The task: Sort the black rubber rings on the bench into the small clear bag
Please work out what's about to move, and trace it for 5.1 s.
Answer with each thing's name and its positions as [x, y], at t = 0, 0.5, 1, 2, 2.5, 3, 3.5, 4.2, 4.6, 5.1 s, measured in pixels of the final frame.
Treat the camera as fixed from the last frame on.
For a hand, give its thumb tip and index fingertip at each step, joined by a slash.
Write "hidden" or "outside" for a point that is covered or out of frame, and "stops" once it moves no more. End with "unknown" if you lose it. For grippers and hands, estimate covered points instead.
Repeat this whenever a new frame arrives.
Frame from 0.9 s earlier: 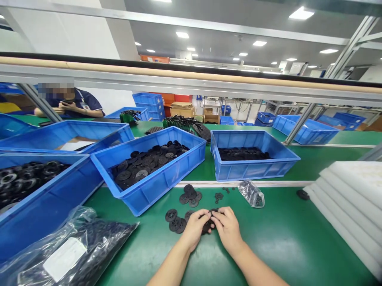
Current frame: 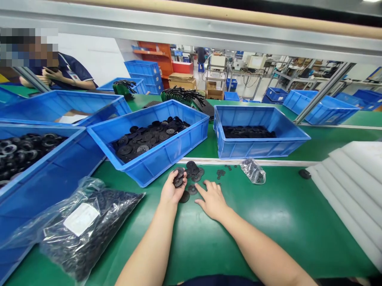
stack of black discs: [178, 178] [191, 182] [203, 190] [207, 194] [192, 175] hidden hidden hidden hidden hidden
stack of black discs: hidden hidden hidden hidden hidden hidden hidden [208, 188] [199, 184] [196, 176]
black plastic disc: [193, 190] [193, 190] [208, 193] [211, 188] hidden hidden hidden hidden hidden hidden
left hand: [180, 171]/[178, 170] [198, 182]/[198, 180] [206, 196]/[206, 190] [217, 190]/[214, 190] [196, 171]/[191, 171] [163, 131]/[152, 129] [202, 176]/[199, 167] [211, 184]/[213, 183] [205, 180]/[204, 178] [199, 176]/[196, 172]
right hand: [196, 201]/[196, 185] [214, 195]/[212, 186] [222, 186]/[219, 186] [214, 190]/[211, 189] [220, 181]/[221, 174] [219, 182]/[217, 179] [219, 183]/[217, 182] [210, 190]/[207, 189] [215, 185]/[214, 177] [223, 184]/[219, 180]

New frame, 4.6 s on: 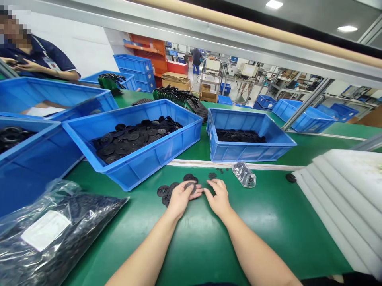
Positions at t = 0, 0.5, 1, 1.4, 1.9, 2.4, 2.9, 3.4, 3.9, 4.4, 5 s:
stack of black discs: [190, 188] [188, 180] [189, 183] [197, 191] [199, 192] [177, 186] [184, 193] [188, 192] [198, 197] [195, 193] [189, 188]
left hand: [197, 184]/[196, 182] [190, 180]/[187, 175] [189, 185]/[189, 180] [201, 188]/[196, 188] [205, 192]/[202, 190] [180, 183]/[177, 177] [191, 193]/[186, 190] [197, 196]/[188, 194] [205, 191]/[203, 194] [202, 189]/[200, 189] [187, 183]/[186, 175]
right hand: [206, 189]/[206, 181] [215, 187]/[211, 184] [215, 186]/[212, 181] [211, 187]/[209, 187] [203, 194]/[201, 191] [209, 188]/[208, 185] [208, 188]/[209, 187] [208, 188]/[208, 187] [200, 195]/[198, 194] [201, 193]/[203, 187] [212, 188]/[210, 187]

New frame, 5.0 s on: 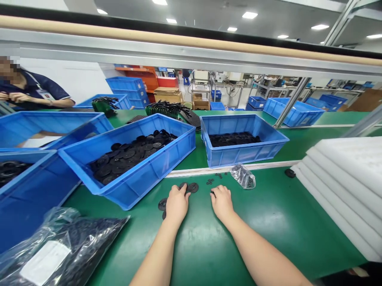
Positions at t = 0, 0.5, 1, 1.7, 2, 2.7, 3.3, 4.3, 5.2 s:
stack of black discs: [188, 197] [183, 194] [197, 201] [185, 192] [191, 190] [199, 199] [200, 201] [178, 176] hidden
left hand: [187, 192]/[186, 185] [185, 188]/[186, 193] [204, 198]/[200, 198] [187, 189]/[188, 181] [193, 192]/[193, 188] [203, 195]/[203, 195] [205, 198]/[203, 197] [183, 177]/[181, 172] [180, 206]/[173, 187]
right hand: [213, 194]/[210, 193] [212, 193]/[210, 194] [203, 200]/[200, 199] [207, 199]/[205, 189] [214, 193]/[209, 189] [206, 198]/[202, 197] [205, 201]/[201, 201] [206, 197]/[204, 188] [214, 193]/[210, 191]

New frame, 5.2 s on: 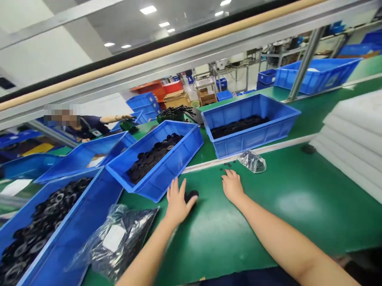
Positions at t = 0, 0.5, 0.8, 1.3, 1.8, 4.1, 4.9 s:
stack of black discs: hidden hidden [211, 187] [216, 187] [216, 188] [212, 188] [192, 182]
left hand: [194, 195]/[185, 180] [209, 183]/[210, 180] [214, 183]/[214, 182] [215, 186]/[216, 184] [215, 186]/[218, 185] unknown
right hand: [225, 181]/[221, 180] [227, 179]/[226, 179] [225, 179]/[226, 178] [223, 182]/[219, 179] [220, 187]/[216, 187] [216, 184]/[216, 181] [223, 175]/[227, 163]

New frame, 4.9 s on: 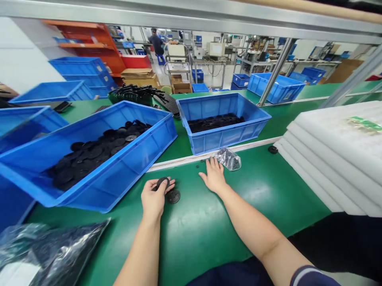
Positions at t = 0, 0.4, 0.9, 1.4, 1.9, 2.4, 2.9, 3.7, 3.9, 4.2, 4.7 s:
stack of black discs: [162, 184] [170, 194] [180, 188] [183, 192] [173, 187] [192, 189] [187, 193] [166, 177] [114, 144] [80, 151] hidden
black plastic disc: [174, 196] [174, 196] [174, 196] [174, 196] [174, 196] [195, 188] [190, 190] hidden hidden hidden hidden
left hand: [168, 180]/[162, 181] [180, 194]/[172, 192] [187, 184]/[183, 186] unknown
right hand: [199, 174]/[204, 161] [198, 184]/[196, 175] [195, 182]/[197, 180] [184, 191]/[186, 187] [199, 180]/[198, 174] [199, 181]/[197, 181] [190, 188]/[187, 189] [194, 182]/[190, 182] stops

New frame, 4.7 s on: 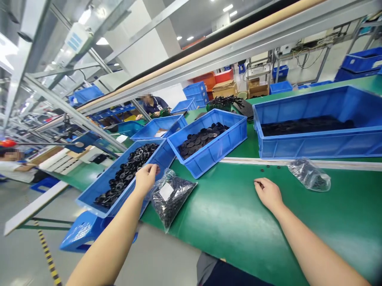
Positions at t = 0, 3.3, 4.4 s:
small clear plastic bag: [310, 176] [302, 165] [303, 165]
left hand: [158, 165]/[160, 168] [176, 177]/[175, 180] [200, 175]/[201, 180]
right hand: [257, 183]/[253, 183] [309, 174]/[306, 173] [307, 177]/[302, 170]

